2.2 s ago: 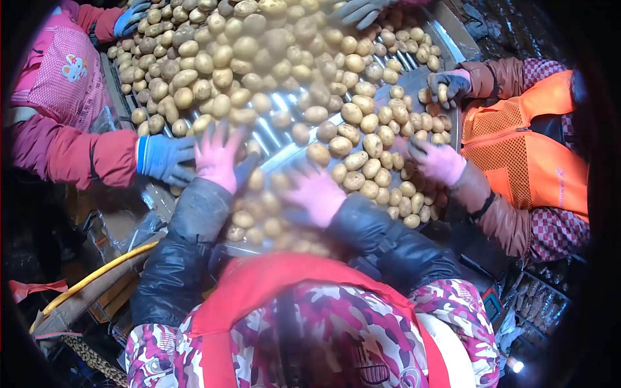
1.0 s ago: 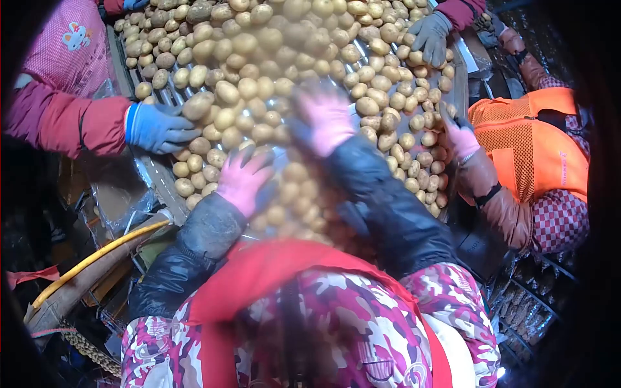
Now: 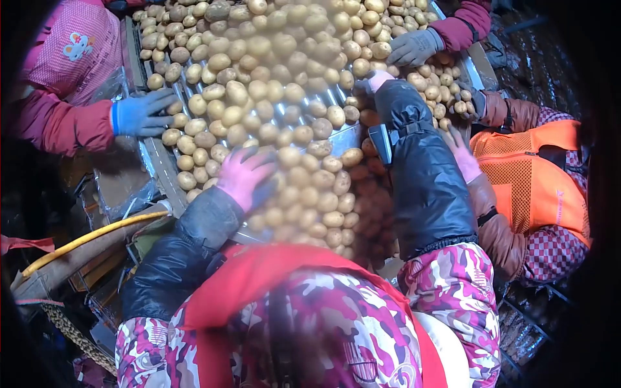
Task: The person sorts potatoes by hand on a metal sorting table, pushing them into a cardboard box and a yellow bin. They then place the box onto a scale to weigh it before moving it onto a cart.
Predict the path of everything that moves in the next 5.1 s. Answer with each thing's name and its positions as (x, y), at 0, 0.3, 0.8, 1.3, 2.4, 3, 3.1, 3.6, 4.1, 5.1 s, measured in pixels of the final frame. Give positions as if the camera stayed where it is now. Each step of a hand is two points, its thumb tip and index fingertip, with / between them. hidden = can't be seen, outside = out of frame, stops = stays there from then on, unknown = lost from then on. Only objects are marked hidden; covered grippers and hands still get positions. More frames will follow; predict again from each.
pair of small yellow potatoes: hidden hidden hidden hidden (258, 202) (229, 231) (224, 233) (161, 258) hidden hidden
left hand: (271, 182)/(275, 164) (293, 122)/(296, 109) (281, 160)/(288, 152) (287, 192)/(298, 186) (261, 206)/(271, 191) (235, 226)/(242, 205) (223, 220)/(234, 202) (153, 246)/(157, 235) (223, 207)/(219, 192) (222, 173)/(200, 143)
right hand: (356, 90)/(360, 89) (356, 87)/(360, 82) (360, 107)/(364, 99) (309, 176)/(308, 153) (329, 127)/(342, 115) (326, 140)/(343, 116) (299, 151)/(317, 120) (297, 210)/(300, 184) (339, 184)/(347, 156) (333, 162)/(334, 133)

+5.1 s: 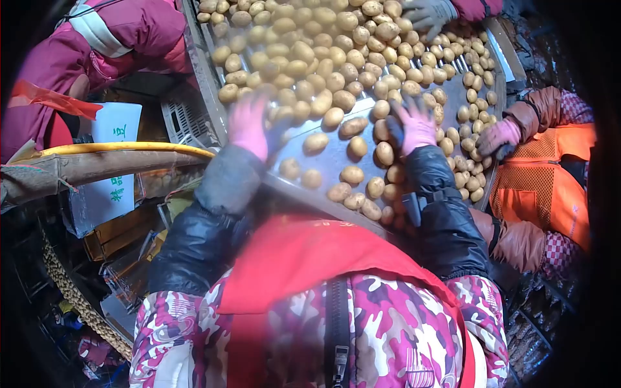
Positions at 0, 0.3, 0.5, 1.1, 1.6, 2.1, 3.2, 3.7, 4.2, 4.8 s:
brown blemished potato: hidden hidden hidden (257, 196) (118, 261) (125, 254) hidden hidden hidden hidden
left hand: (290, 120)/(269, 88) (290, 83)/(262, 65) (295, 75)/(274, 53) (237, 192)/(245, 179) (120, 250)/(103, 258) (127, 245)/(109, 252) (124, 186)/(117, 186) (286, 179)/(282, 152) (334, 123)/(323, 87) (350, 68)/(330, 37)
right hand: (392, 126)/(395, 99) (391, 171)/(411, 150) (386, 191)/(403, 166) (335, 167)/(337, 138) (339, 160)/(340, 133) (341, 163)/(343, 137) (348, 175)/(349, 151) (338, 198)/(331, 178) (395, 193)/(409, 169) (423, 230)/(443, 216)

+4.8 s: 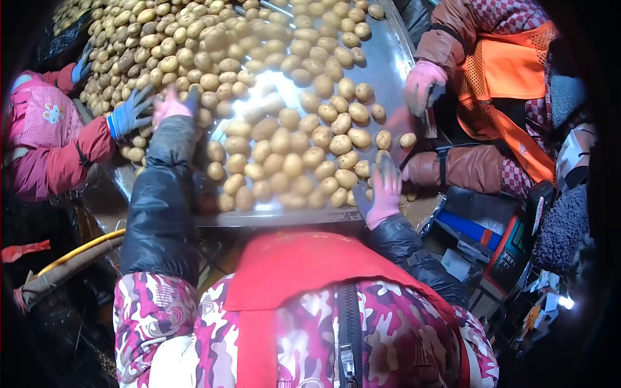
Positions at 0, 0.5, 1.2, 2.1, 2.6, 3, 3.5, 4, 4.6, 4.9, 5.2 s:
left hand: (199, 93)/(172, 82) (222, 88)/(206, 58) (346, 64)/(344, 37) (272, 93)/(260, 62) (235, 186)/(233, 152) (213, 131)/(203, 108) (238, 171)/(233, 145) (233, 209)/(223, 191) (234, 224)/(224, 208) (249, 195)/(250, 179) (252, 180)/(251, 169)
right hand: (355, 189)/(369, 164) (364, 174)/(393, 150) (372, 152)/(408, 141) (379, 154)/(393, 146) (397, 175)/(393, 164) (384, 171)/(393, 163) (387, 182)/(402, 173) (375, 179)/(383, 165) (306, 189)/(297, 179) (292, 186)/(282, 172) (275, 189)/(273, 181)

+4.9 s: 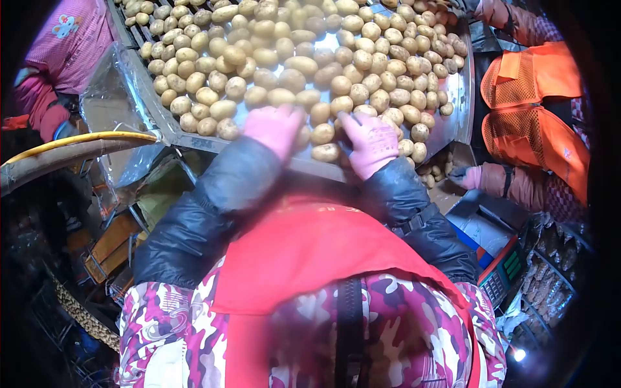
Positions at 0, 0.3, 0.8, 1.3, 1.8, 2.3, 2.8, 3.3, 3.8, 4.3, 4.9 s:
yellow potato: hidden hidden (278, 139) (227, 190) hidden hidden hidden hidden hidden hidden hidden
handful of yellow potatoes: hidden hidden (304, 117) (333, 154) (356, 186) (361, 188) (375, 167) (357, 149) (335, 144) (329, 127) (450, 166)
left hand: (293, 132)/(301, 114) (300, 117)/(302, 107) (284, 153)/(279, 126) (234, 193)/(236, 179) (158, 227)/(148, 218) (271, 118)/(270, 108) (315, 132)/(328, 116) (316, 142)/(323, 110) (221, 86)/(207, 83) (269, 78)/(264, 59) (263, 58)/(262, 39)
right hand: (346, 137)/(340, 119) (323, 135)/(320, 127) (294, 135)/(302, 108) (246, 215)/(224, 175) (337, 174)/(326, 172) (348, 165)/(334, 158) (375, 146)/(357, 146) (377, 129)/(345, 126) (343, 108)/(306, 123) (340, 120)/(309, 100) (443, 153)/(458, 141)

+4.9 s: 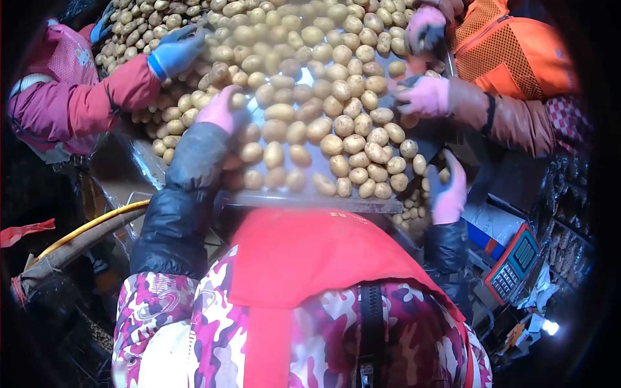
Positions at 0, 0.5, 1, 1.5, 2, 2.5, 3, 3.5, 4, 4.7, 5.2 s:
pair of yellow potatoes: (238, 101) (213, 151) (269, 160) (396, 199) hidden hidden hidden hidden hidden hidden hidden
left hand: (244, 111)/(238, 90) (224, 156)/(212, 140) (267, 173)/(267, 148) (398, 222)/(406, 185) (313, 163)/(307, 134) (277, 129)/(274, 101) (270, 80)/(275, 69) (232, 75)/(251, 61) (441, 205)/(461, 182) (291, 134)/(291, 114) (233, 177)/(229, 161)
right hand: (430, 168)/(444, 151) (295, 139)/(282, 121) (297, 154)/(292, 132) (430, 216)/(459, 198) (406, 194)/(419, 171) (338, 175)/(335, 148) (351, 178)/(351, 157) (395, 214)/(400, 194) (426, 236)/(433, 224) (427, 209)/(431, 195) (408, 190)/(412, 172)

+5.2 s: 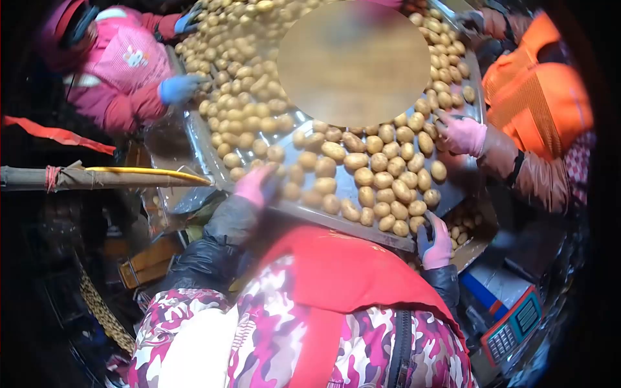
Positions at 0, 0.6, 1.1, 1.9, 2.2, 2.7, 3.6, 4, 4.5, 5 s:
plastic-lined cardboard box of potatoes: (464, 229) (464, 229) (470, 236) (461, 243) (460, 248) (455, 245) (462, 230) (462, 230) (448, 236) (444, 237)
left hand: (274, 179)/(274, 165) (270, 120)/(269, 104) (269, 110)/(260, 84) (452, 258)/(471, 234) (449, 258)/(452, 233) (422, 228)/(426, 210) (357, 211)/(367, 191) (358, 212)/(364, 191) (354, 211)/(364, 191) (358, 214)/(368, 193)
right hand: (422, 228)/(428, 212) (401, 209)/(406, 193) (490, 205)/(508, 200) (453, 272)/(463, 268) (452, 277)/(463, 274) (460, 289)/(473, 280) (440, 224)/(452, 218) (437, 209)/(445, 199) (436, 260)/(441, 254) (390, 254)/(391, 251)

